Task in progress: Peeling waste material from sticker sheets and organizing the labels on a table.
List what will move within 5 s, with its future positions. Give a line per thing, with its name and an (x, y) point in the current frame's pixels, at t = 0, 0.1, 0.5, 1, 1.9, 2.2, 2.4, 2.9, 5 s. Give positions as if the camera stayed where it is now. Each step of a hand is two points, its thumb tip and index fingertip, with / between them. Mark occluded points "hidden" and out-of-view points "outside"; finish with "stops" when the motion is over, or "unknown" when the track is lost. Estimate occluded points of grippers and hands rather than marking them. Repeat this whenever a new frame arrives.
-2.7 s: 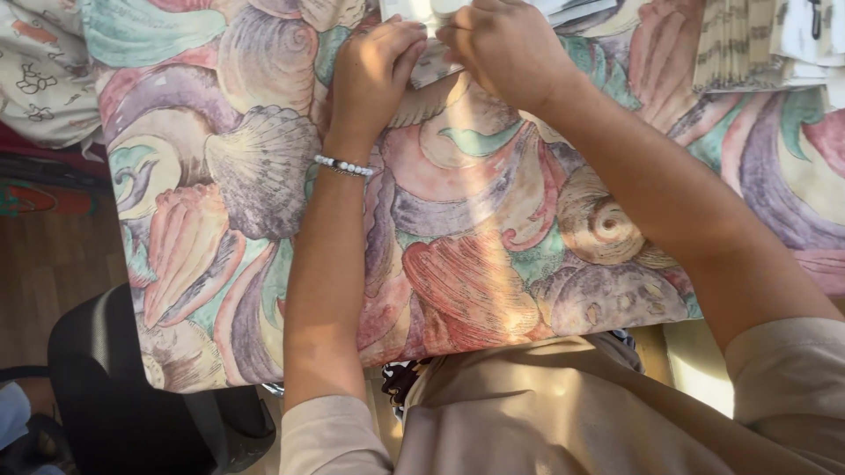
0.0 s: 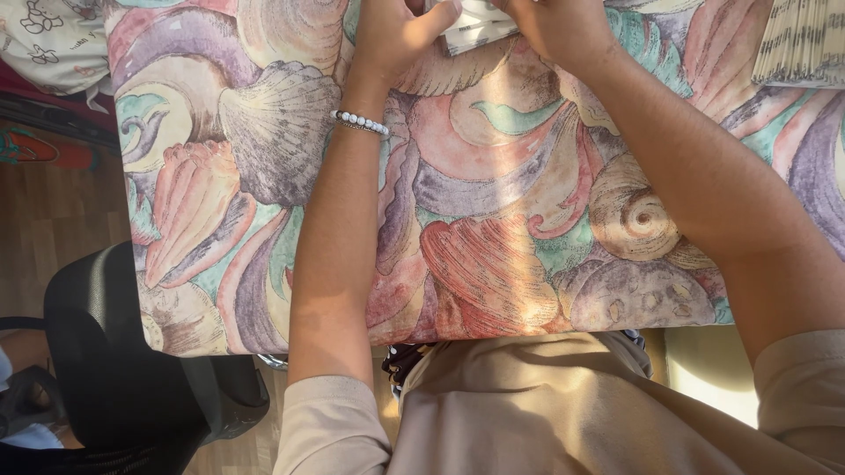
printed shawarma paper wrapper: hidden hidden (456, 19) (456, 19) (506, 76) (509, 83) (511, 80) (507, 69) (560, 229)

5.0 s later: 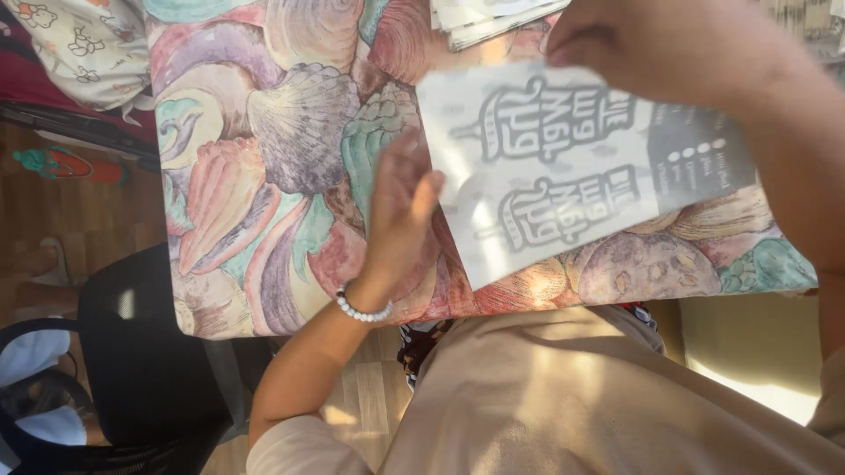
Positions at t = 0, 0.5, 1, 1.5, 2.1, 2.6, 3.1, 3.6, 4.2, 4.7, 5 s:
printed shawarma paper wrapper: (574, 161) (545, 173) (539, 175) (540, 174) (537, 179) (538, 178) (538, 178) (537, 176) (544, 175) (549, 180) (552, 179)
left hand: (442, 176)/(420, 133) (459, 100)/(474, 85) (452, 106)/(457, 102) (443, 104)/(461, 94) (459, 114)/(454, 114) (457, 106)/(453, 114) (457, 107)/(455, 114) (420, 104)/(439, 95) (449, 144)/(473, 104) (449, 132)/(501, 99) (465, 128)/(504, 102)
right hand: (557, 42)/(551, 58) (529, 88)/(523, 94) (532, 95)/(531, 92) (542, 96)/(509, 91) (550, 99)/(495, 103) (544, 98)/(475, 99) (534, 97)/(478, 107) (530, 102)/(482, 107) (641, 80)/(605, 90) (636, 98)/(570, 97) (630, 96)/(559, 97)

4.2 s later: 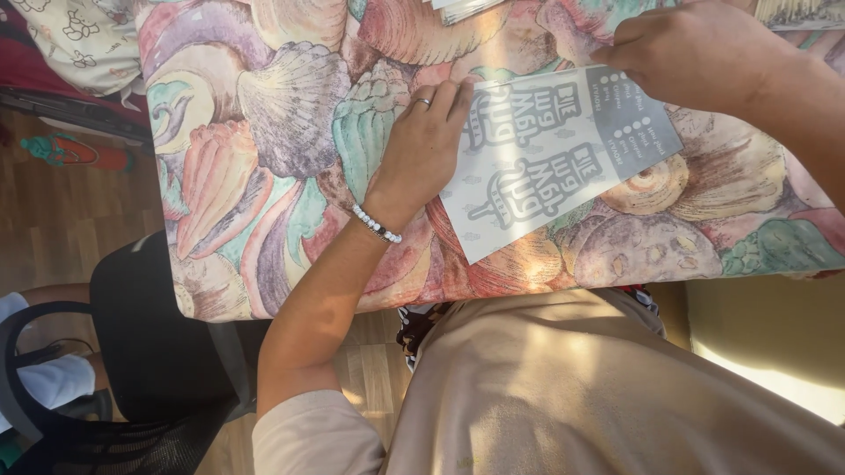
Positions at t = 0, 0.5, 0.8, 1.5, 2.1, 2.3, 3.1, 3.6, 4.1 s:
left hand: (444, 123)/(469, 80) (444, 111)/(499, 74) (461, 106)/(501, 77) (470, 119)/(509, 76) (468, 104)/(486, 81) (448, 105)/(475, 80) (458, 106)/(481, 85) (469, 104)/(486, 78) (555, 122)/(547, 75)
right hand: (649, 50)/(610, 62) (642, 70)/(572, 70) (636, 67)/(561, 70) (671, 61)/(659, 79) (556, 94)/(528, 77) (637, 81)/(603, 71) (664, 77)/(643, 78) (572, 90)/(561, 102) (647, 27)/(638, 16)

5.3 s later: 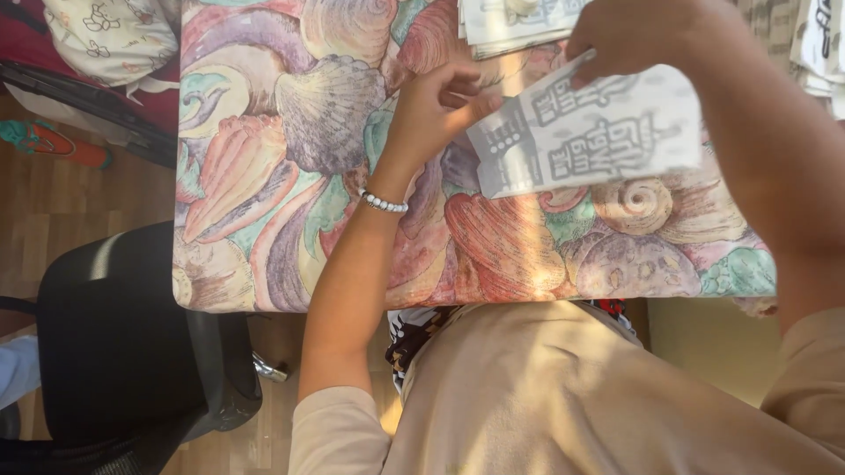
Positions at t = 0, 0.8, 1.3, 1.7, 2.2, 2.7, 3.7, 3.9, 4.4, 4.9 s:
printed shawarma paper wrapper: (591, 129) (582, 120) (598, 132) (593, 137) (584, 140) (580, 143) (584, 145) (579, 145) (571, 146) (584, 138)
left hand: (500, 102)/(486, 77) (474, 123)/(480, 114) (490, 181)/(491, 177) (483, 186)/(490, 178) (480, 185)/(487, 181) (471, 185)/(482, 185) (467, 183)/(476, 184) (465, 184)/(483, 178) (467, 182)/(483, 179) (483, 186)/(518, 171)
right hand: (572, 83)/(578, 64) (548, 195)/(536, 190) (538, 201)/(531, 195) (537, 176)/(532, 177) (549, 183)/(541, 182) (580, 175)/(559, 178) (611, 170)/(602, 174) (584, 163)/(570, 154) (597, 121)/(599, 151) (586, 173)/(588, 192)

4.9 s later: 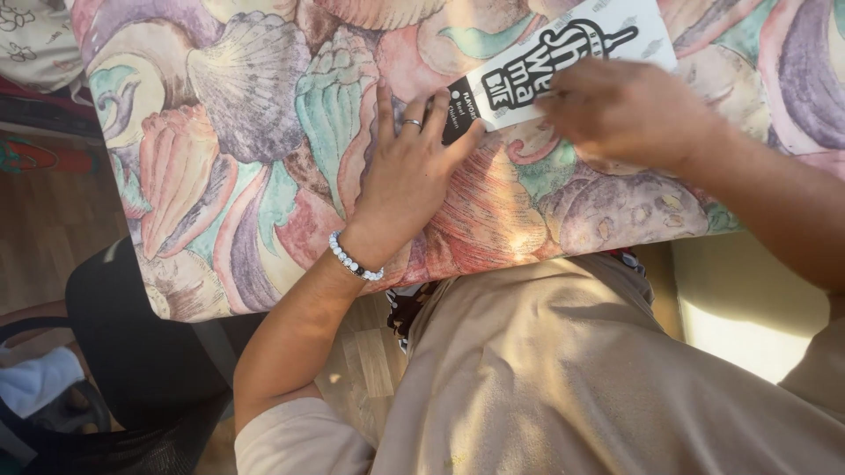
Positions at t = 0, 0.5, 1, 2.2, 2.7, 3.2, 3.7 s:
printed shawarma paper wrapper: (554, 66) (564, 69) (560, 71) (561, 67) (559, 61) (564, 63) (566, 91)
left hand: (441, 149)/(479, 123) (456, 134)/(469, 133) (449, 134)/(471, 132) (453, 138)/(484, 115) (435, 147)/(463, 134) (469, 102)/(468, 73) (500, 76)/(502, 75)
right hand: (565, 108)/(568, 133) (630, 90)/(608, 97) (632, 86)/(617, 105) (619, 102)/(613, 118) (549, 87)/(496, 62) outside (579, 69)/(576, 72)

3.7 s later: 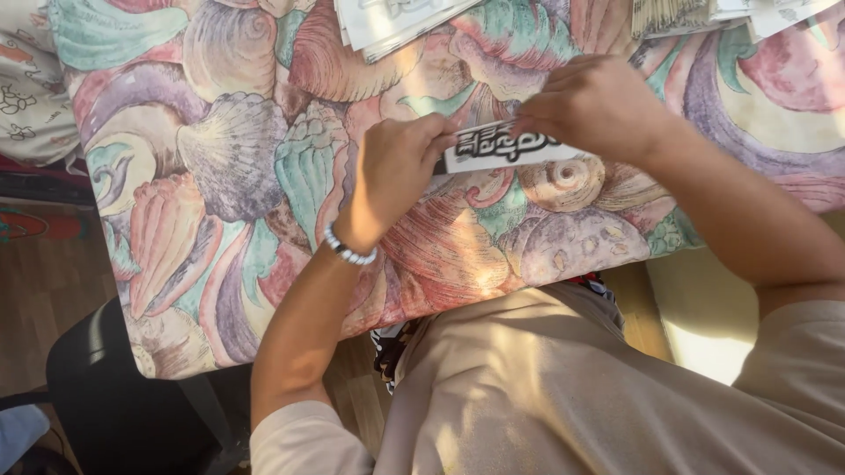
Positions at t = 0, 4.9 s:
left hand: (451, 134)/(453, 133) (283, 7)/(315, 8)
right hand: (518, 125)/(516, 127) outside

